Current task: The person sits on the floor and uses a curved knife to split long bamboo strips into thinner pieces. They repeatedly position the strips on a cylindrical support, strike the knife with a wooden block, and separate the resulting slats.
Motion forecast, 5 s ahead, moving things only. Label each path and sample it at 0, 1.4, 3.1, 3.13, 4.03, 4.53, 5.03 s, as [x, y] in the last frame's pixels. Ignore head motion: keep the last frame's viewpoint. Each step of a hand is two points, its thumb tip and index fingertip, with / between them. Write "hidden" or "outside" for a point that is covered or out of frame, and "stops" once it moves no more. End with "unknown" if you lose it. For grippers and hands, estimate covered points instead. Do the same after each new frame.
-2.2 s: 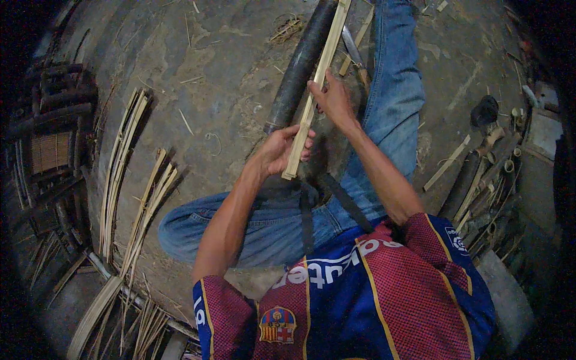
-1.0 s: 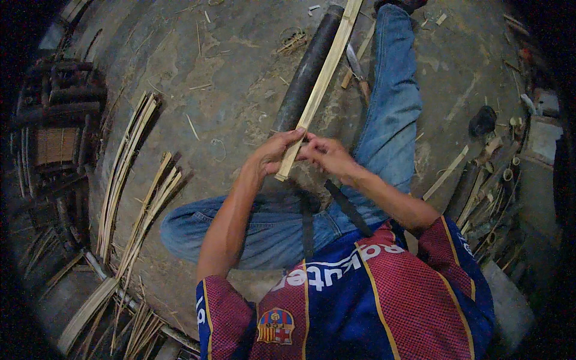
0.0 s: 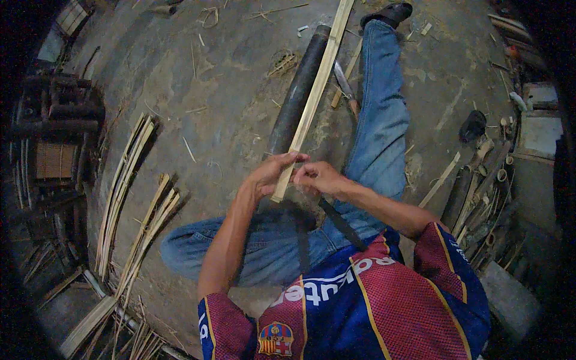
bundle of long pale bamboo slats: [318, 88] [335, 53] [331, 55] [331, 55] [331, 48] [330, 47] [319, 48]
left hand: [295, 154]/[306, 162] [304, 157]/[297, 160] [288, 151]/[292, 164] [287, 152]/[291, 166] [299, 154]/[291, 165] [293, 152]/[286, 160] [272, 146]/[267, 156]
right hand: [297, 181]/[298, 184] [317, 82]/[309, 93] [306, 103]/[294, 114] [306, 103]/[294, 114] [310, 99]/[298, 110] [303, 99]/[294, 109] [384, 119]/[381, 115]

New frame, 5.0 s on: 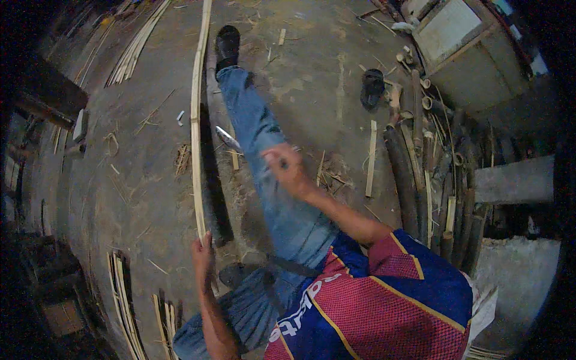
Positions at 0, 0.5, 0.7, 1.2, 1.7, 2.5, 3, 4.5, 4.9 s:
bundle of long pale bamboo slats: [195, 130] [190, 139] [193, 139] [192, 140] [194, 136] [196, 155] [206, 168] [205, 172] [204, 172]
thin flexible bamboo tying strip: hidden [327, 182] [330, 182] [356, 148] [315, 160] [250, 158] [235, 191] [243, 198] [250, 241]
left hand: [208, 233]/[210, 242] [200, 237]/[200, 251] [200, 237]/[200, 251] [202, 237]/[203, 251] [202, 237]/[202, 250] [203, 230]/[213, 243] [218, 226]/[226, 231] [225, 226]/[229, 234] [231, 228]/[233, 235]
right hand: [271, 159]/[269, 156] [328, 179]/[331, 179] [329, 180]/[332, 179] [356, 146]/[356, 147] [320, 160]/[320, 160] [223, 164]/[227, 168] [236, 185]/[244, 197] [240, 178]/[238, 183] [230, 196]/[226, 202]

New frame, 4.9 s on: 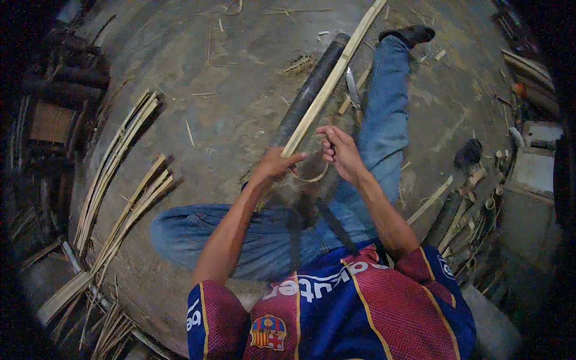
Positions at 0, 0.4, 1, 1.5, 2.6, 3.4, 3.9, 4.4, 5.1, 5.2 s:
bundle of long pale bamboo slats: [325, 92] [335, 89] [334, 78] [348, 57] [348, 61] [325, 99] [322, 96] [328, 77] [341, 96] [343, 95]
thin flexible bamboo tying strip: [311, 179] [325, 165] [311, 149] [302, 165] [315, 153] [292, 165] [299, 156] [328, 123] [304, 127] [302, 124]
left hand: [307, 155]/[298, 161] [314, 178]/[307, 166] [307, 165]/[301, 160] [304, 162]/[298, 161] [294, 145]/[296, 154] [289, 142]/[294, 132] [285, 144]/[293, 132] [288, 139]/[293, 143] [283, 214]/[280, 215] [293, 194]/[283, 185]
right hand: [332, 129]/[321, 131] [343, 118]/[338, 117] [322, 146]/[313, 151] [300, 169]/[296, 170] [337, 169]/[331, 170] [297, 178]/[292, 181] [310, 170]/[306, 174] [333, 137]/[327, 140] [316, 133]/[307, 147] [316, 132]/[307, 146]

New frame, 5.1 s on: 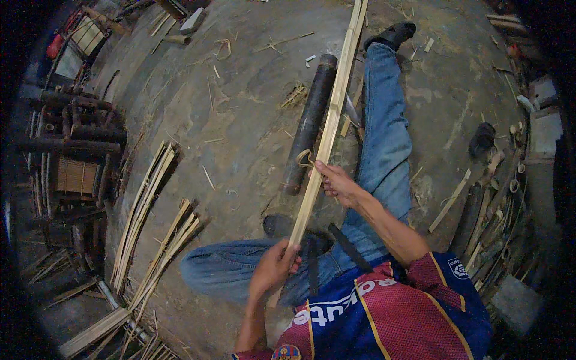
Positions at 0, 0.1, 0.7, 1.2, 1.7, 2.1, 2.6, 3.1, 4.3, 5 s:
bundle of long pale bamboo slats: [333, 121] [335, 120] [338, 124] [338, 124] [342, 124] [339, 130] [323, 140] [328, 130] [335, 137] [335, 138]
thin flexible bamboo tying strip: [305, 158] [303, 156] [324, 181] [330, 180] [328, 180] [328, 175] [315, 153] [319, 164] [318, 158] [325, 168]
left hand: [297, 243]/[296, 244] [303, 224]/[295, 216] [329, 185]/[330, 181] [331, 179]/[328, 173] [308, 166]/[316, 165] [295, 158]/[313, 170] [313, 149]/[311, 153] [315, 164]/[308, 150] [304, 165]/[310, 169] [316, 178]/[318, 177]
right hand: [318, 162]/[312, 177] [317, 161]/[313, 176] [328, 181]/[332, 188] [343, 175]/[342, 173] [344, 184]/[344, 182] [341, 187]/[342, 187] [314, 159]/[317, 157] [319, 166]/[322, 165] [332, 159]/[330, 157] [336, 167]/[335, 168]

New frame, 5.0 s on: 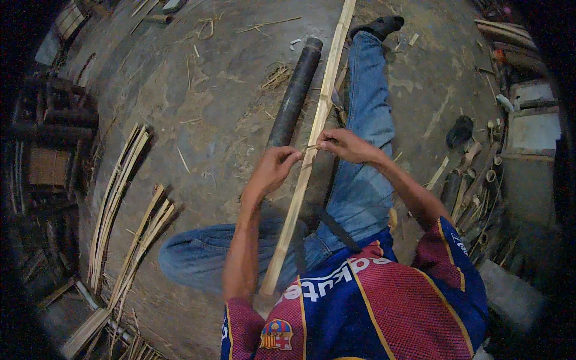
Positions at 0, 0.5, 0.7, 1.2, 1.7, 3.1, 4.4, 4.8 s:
thin flexible bamboo tying strip: [310, 147] [318, 160] [310, 158] [310, 150] [311, 148] [303, 155] stops
left hand: [301, 157]/[301, 156] [309, 163]/[314, 163] [306, 159]/[311, 160] [306, 152]/[308, 152] [305, 149]/[300, 135] [310, 164]/[308, 158] [307, 162]/[304, 162] [307, 160]/[302, 160]
right hand: [320, 146]/[319, 147] [329, 159]/[322, 163] [319, 162]/[314, 166] [315, 157]/[316, 154] [323, 144]/[319, 151] [325, 158]/[325, 156] [321, 150]/[304, 145] [325, 161]/[321, 154]

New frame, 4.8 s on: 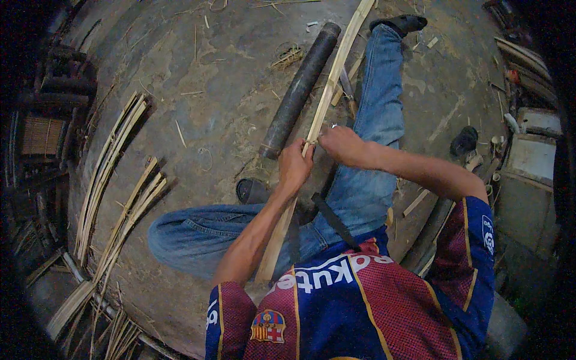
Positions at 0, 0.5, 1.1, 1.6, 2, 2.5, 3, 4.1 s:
thin flexible bamboo tying strip: [311, 142] [311, 144] [290, 143] [242, 123] [237, 129] [252, 138] [257, 141] [260, 143]
curved knife with wooden handle: [348, 91] [348, 91] [348, 91] [352, 86] [352, 102] [286, 116] [277, 115] [275, 116]
left hand: [311, 146]/[306, 145] [319, 146]/[311, 148] [276, 131]/[285, 136] [234, 120]/[236, 118] [241, 128]/[243, 131] [247, 129]/[249, 135] [246, 135]/[248, 141] [248, 137]/[251, 142]
right hand: [330, 149]/[326, 142] [326, 126]/[326, 115] [314, 163]/[312, 157] [347, 104]/[354, 105] [340, 117]/[336, 124] [299, 149]/[308, 149] [296, 147]/[298, 140] [291, 145]/[302, 141]

